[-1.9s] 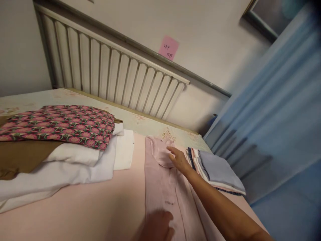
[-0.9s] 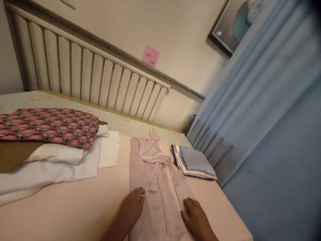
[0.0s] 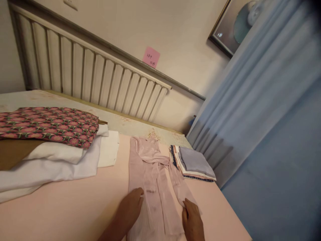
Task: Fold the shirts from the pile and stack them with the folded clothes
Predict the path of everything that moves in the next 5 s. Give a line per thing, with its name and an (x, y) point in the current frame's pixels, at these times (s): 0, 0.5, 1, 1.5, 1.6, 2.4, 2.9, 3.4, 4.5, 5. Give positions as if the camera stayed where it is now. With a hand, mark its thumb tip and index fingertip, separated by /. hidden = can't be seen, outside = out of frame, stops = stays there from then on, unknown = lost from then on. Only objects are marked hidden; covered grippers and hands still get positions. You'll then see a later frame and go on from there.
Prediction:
left hand: (140, 197)/(143, 199) (140, 196)/(143, 198) (140, 196)/(143, 197) (140, 197)/(142, 198) (140, 197)/(142, 198) (141, 195)/(146, 190) (155, 198)/(153, 176) (154, 195)/(160, 187) (153, 208)/(162, 191) (154, 207)/(161, 203)
right hand: (185, 208)/(183, 201) (193, 202)/(190, 202) (213, 155)/(210, 155) (209, 122)/(207, 123) (207, 119)/(206, 120) (207, 130)/(207, 133) (202, 149)/(203, 152) (199, 171)/(201, 176) (161, 168)/(160, 171) (158, 166)/(156, 166)

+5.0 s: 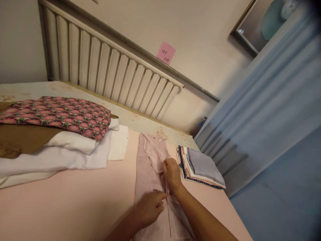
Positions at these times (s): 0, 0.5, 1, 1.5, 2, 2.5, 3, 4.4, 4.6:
left hand: (161, 207)/(168, 203) (159, 206)/(164, 208) (159, 205)/(164, 208) (158, 203)/(165, 198) (157, 199)/(164, 199) (157, 198)/(163, 199) (157, 198)/(162, 199) (155, 191)/(158, 193) (154, 192)/(158, 193)
right hand: (166, 165)/(164, 165) (160, 166)/(159, 167) (154, 172)/(155, 174) (175, 183)/(173, 185) (184, 201)/(187, 206) (213, 236)/(206, 233) outside (214, 230)/(207, 215) (214, 228)/(207, 214)

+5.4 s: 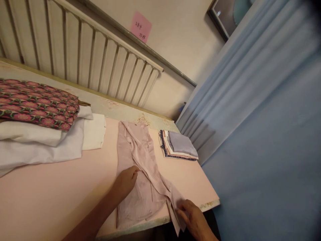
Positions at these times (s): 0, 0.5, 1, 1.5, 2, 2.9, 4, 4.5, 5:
pale pink button-up shirt: (139, 163) (139, 164) (139, 163) (137, 159) (137, 156) (136, 160) stops
left hand: (136, 172)/(140, 173) (135, 173)/(139, 174) (133, 170)/(137, 166) (137, 178)/(141, 162) (138, 170)/(138, 161) (139, 170)/(138, 168) (141, 176)/(139, 174) stops
right hand: (181, 209)/(180, 210) (181, 201)/(181, 204) (187, 168)/(183, 163) (173, 144)/(173, 139) unknown

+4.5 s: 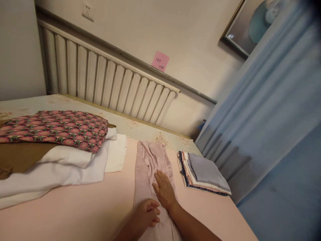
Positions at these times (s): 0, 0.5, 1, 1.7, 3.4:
right hand: (155, 184)/(155, 174) (155, 184)/(154, 174) (155, 183)/(155, 173) (155, 184)/(154, 173) (151, 152)/(153, 152)

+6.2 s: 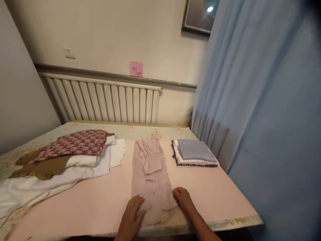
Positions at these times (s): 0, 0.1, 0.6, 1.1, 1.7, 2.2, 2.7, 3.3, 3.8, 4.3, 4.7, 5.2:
left hand: (144, 209)/(144, 200) (146, 216)/(145, 202) (144, 227)/(147, 209) (132, 212)/(135, 201) (130, 210)/(137, 202) (130, 215)/(139, 207) (154, 223)/(157, 220) (147, 206)/(149, 210) (143, 204)/(143, 209) stops
right hand: (174, 190)/(175, 196) (174, 191)/(176, 197) (173, 199)/(172, 191) (175, 198)/(170, 192) (176, 207)/(169, 197) (177, 209)/(169, 203) (178, 210)/(170, 205) (178, 211)/(170, 205) (163, 227)/(160, 223) (158, 225)/(158, 226) (159, 224)/(158, 226) (159, 222)/(157, 226)

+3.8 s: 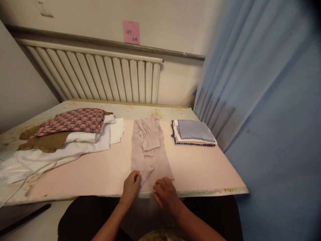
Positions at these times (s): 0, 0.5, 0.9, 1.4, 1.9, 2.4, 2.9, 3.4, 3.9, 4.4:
left hand: (140, 175)/(140, 179) (140, 176)/(140, 179) (139, 176)/(140, 179) (139, 176)/(140, 179) (141, 177)/(142, 180) (148, 187)/(150, 190) (151, 189)/(151, 192) (151, 191)/(151, 193) (152, 192)/(152, 193) (152, 192)/(154, 191)
right hand: (157, 193)/(155, 190) (153, 191)/(153, 192) (154, 191)/(153, 192) (154, 189)/(152, 191) (153, 190)/(152, 193) (154, 195)/(151, 191) (160, 195)/(153, 196) (157, 190)/(152, 185) stops

